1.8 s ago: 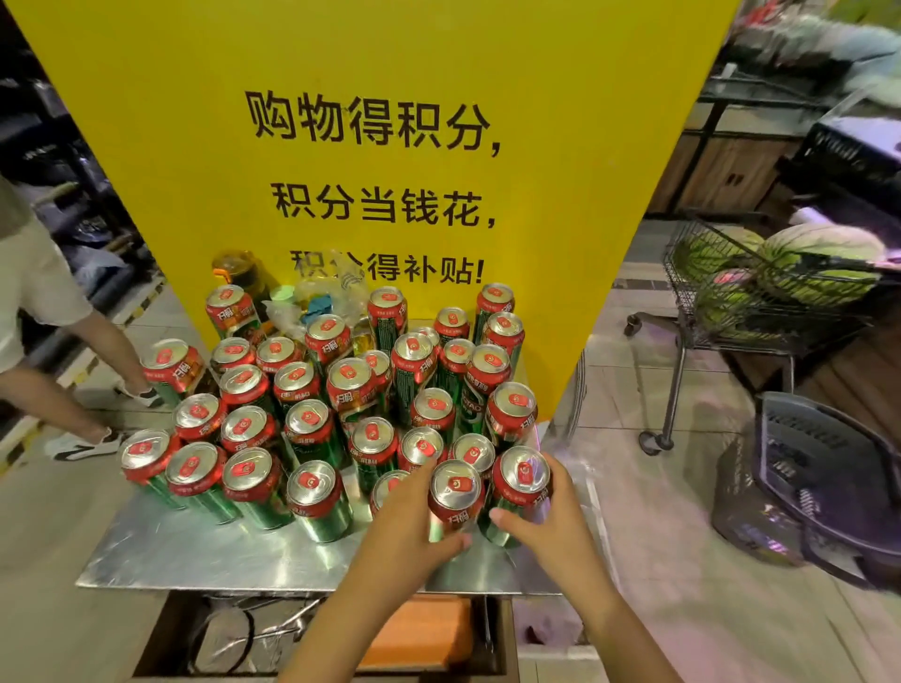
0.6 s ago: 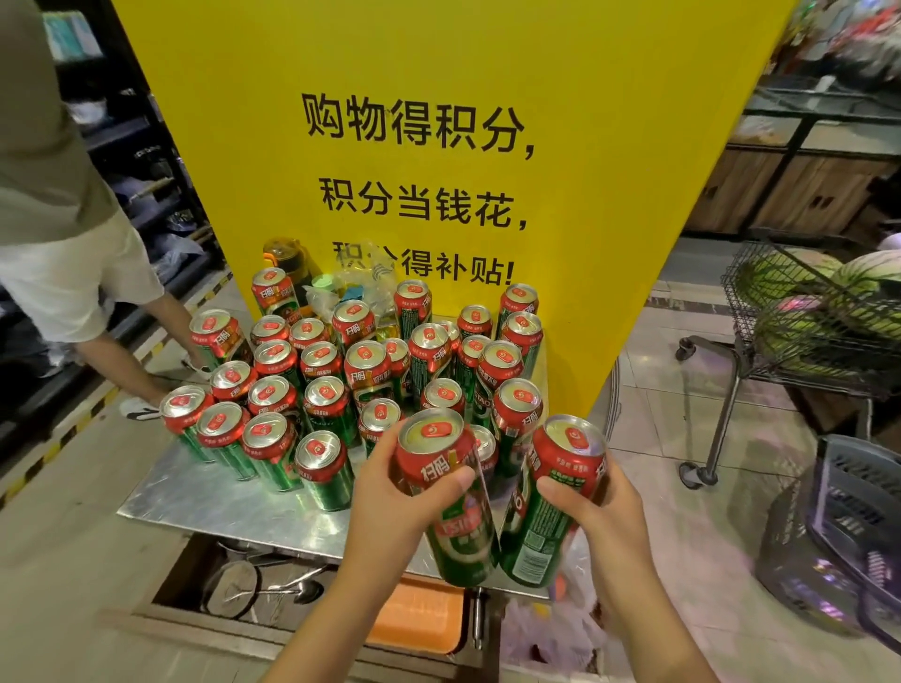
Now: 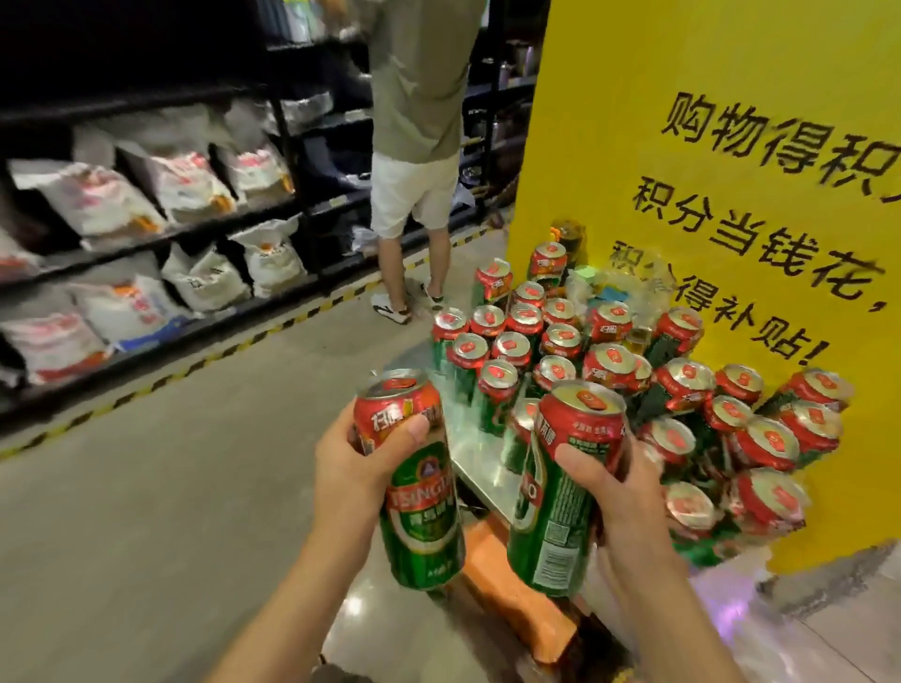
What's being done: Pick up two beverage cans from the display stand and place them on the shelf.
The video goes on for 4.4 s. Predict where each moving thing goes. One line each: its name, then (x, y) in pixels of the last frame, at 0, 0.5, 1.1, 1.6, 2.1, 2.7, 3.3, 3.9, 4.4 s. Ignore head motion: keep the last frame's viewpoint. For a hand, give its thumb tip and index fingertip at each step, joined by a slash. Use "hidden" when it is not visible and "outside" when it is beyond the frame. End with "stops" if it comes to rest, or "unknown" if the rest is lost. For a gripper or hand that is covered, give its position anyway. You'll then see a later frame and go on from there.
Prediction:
tall green and red Tsingtao beer can: (411, 479) outside outside outside outside outside outside outside outside
tall green and red Tsingtao beer can: (565, 487) (107, 384) outside outside outside outside outside outside outside
left hand: (429, 432)/(410, 394) outside outside outside outside outside outside outside outside
right hand: (559, 472)/(564, 413) (90, 367)/(123, 339) outside outside outside outside outside outside outside

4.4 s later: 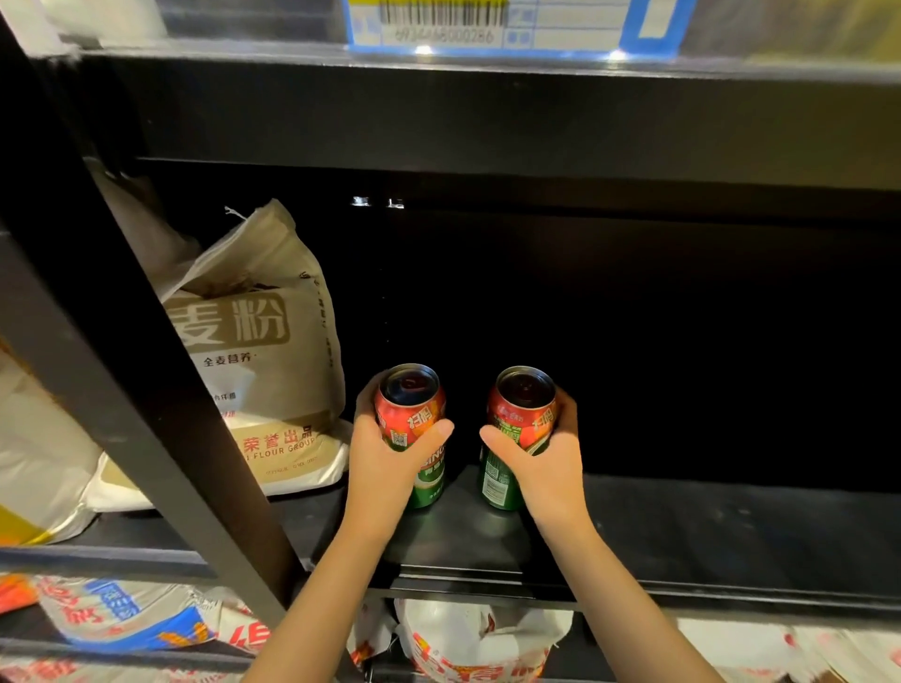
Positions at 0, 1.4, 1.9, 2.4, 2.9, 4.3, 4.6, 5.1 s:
tall green and red Tsingtao beer can: (414, 435) (414, 434) (413, 435) (414, 436) (413, 435) (413, 410) (412, 409) (408, 416)
tall green and red Tsingtao beer can: (515, 437) (510, 437) (507, 437) (503, 436) (482, 433) (474, 408) (475, 408) (470, 413)
left hand: (451, 433)/(403, 388) (438, 488)/(399, 440) (442, 487)/(399, 439) (441, 487)/(395, 442) (434, 487)/(398, 443) (434, 466)/(392, 425) (434, 465)/(390, 421) (439, 521)/(412, 480)
right hand: (476, 438)/(527, 384) (474, 500)/(506, 452) (463, 501)/(511, 454) (468, 498)/(500, 455) (446, 497)/(483, 452) (446, 469)/(474, 430) (445, 469)/(474, 430) (502, 505)/(517, 473)

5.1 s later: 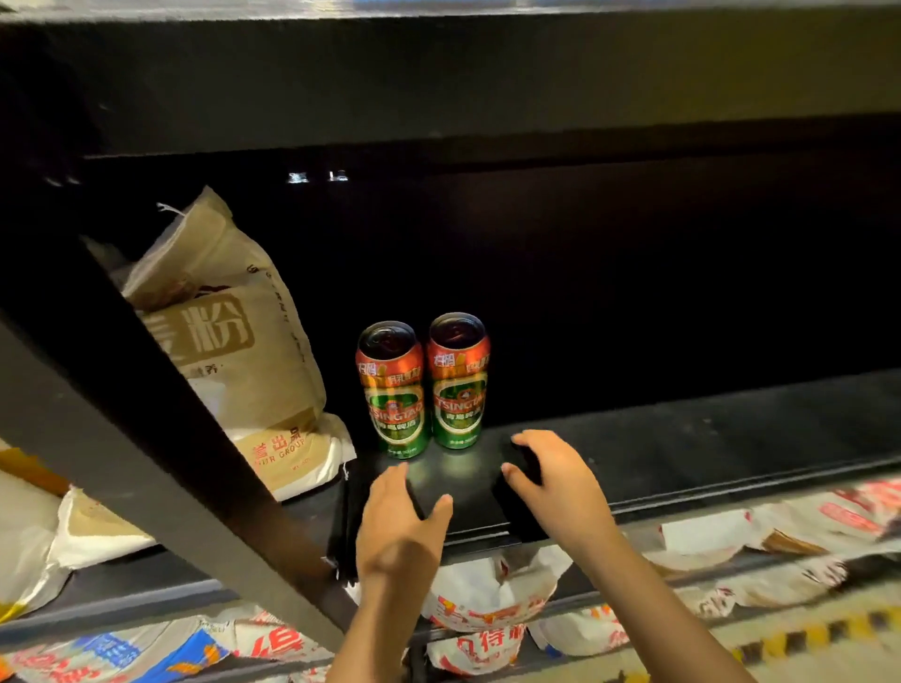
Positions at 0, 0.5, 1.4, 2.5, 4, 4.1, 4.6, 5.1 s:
left hand: (446, 491)/(410, 458) outside/(787, 665) unknown
right hand: (503, 462)/(510, 430) outside unknown

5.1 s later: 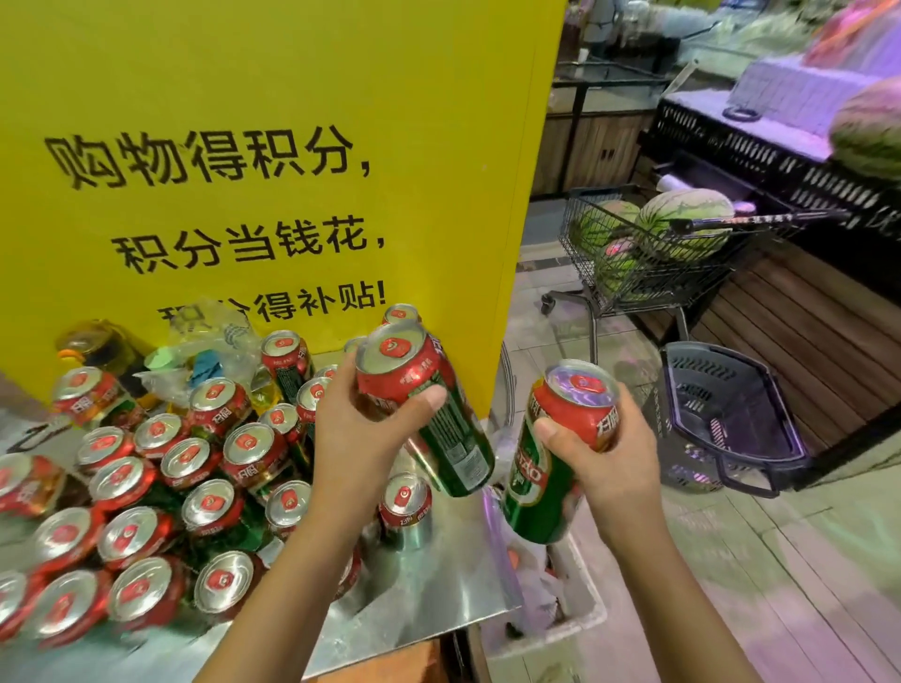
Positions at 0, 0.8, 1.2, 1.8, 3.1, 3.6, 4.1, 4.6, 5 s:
tall green and red Tsingtao beer can: (559, 451) outside hidden hidden hidden hidden hidden hidden hidden
right hand: (539, 440)/(559, 386) outside unknown

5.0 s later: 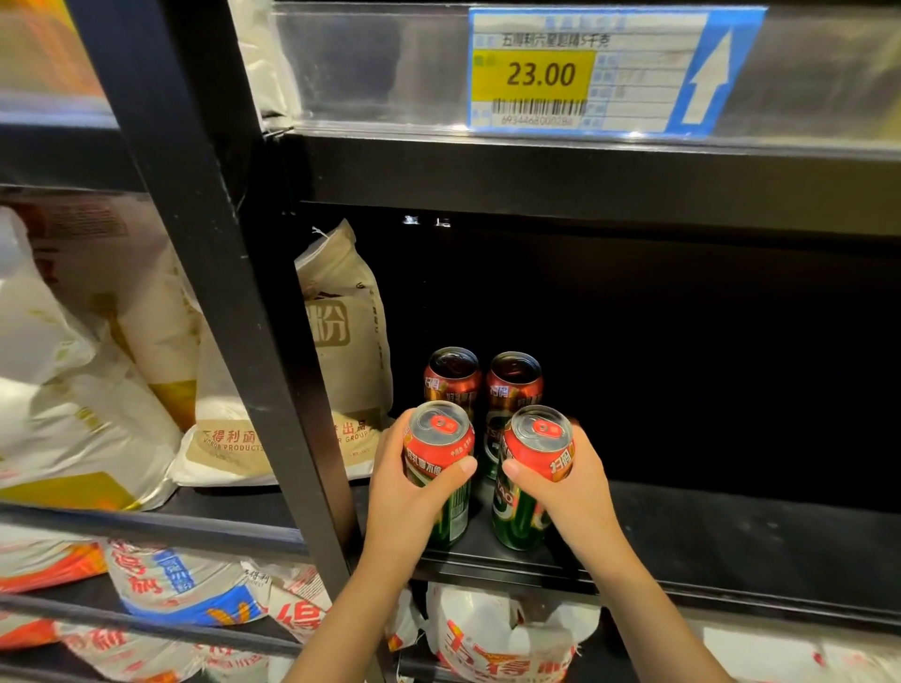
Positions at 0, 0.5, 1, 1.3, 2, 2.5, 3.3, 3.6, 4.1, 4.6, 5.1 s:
tall green and red Tsingtao beer can: (439, 472) (440, 467) (442, 467) (439, 467) (444, 466) (446, 468) (446, 467) (450, 469) (450, 464) (451, 452) (450, 449)
tall green and red Tsingtao beer can: (531, 476) (532, 476) (534, 475) (531, 473) (523, 474) (521, 474) (518, 475) (522, 475) (520, 468) (520, 456) (517, 455)
left hand: (475, 466)/(435, 407) (479, 508)/(427, 440) (465, 523)/(426, 464) (465, 522)/(431, 466) (459, 520)/(442, 475) (467, 521)/(431, 471) (464, 528)/(425, 474) (467, 529)/(433, 479) (467, 529)/(436, 471) (465, 513)/(429, 464) (464, 510)/(428, 460)
right hand: (496, 469)/(531, 427) (476, 527)/(539, 450) (492, 529)/(532, 480) (487, 535)/(529, 479) (486, 537)/(521, 483) (491, 540)/(525, 481) (482, 541)/(518, 486) (489, 542)/(519, 484) (490, 535)/(521, 481) (489, 521)/(518, 470) (488, 518)/(519, 467)

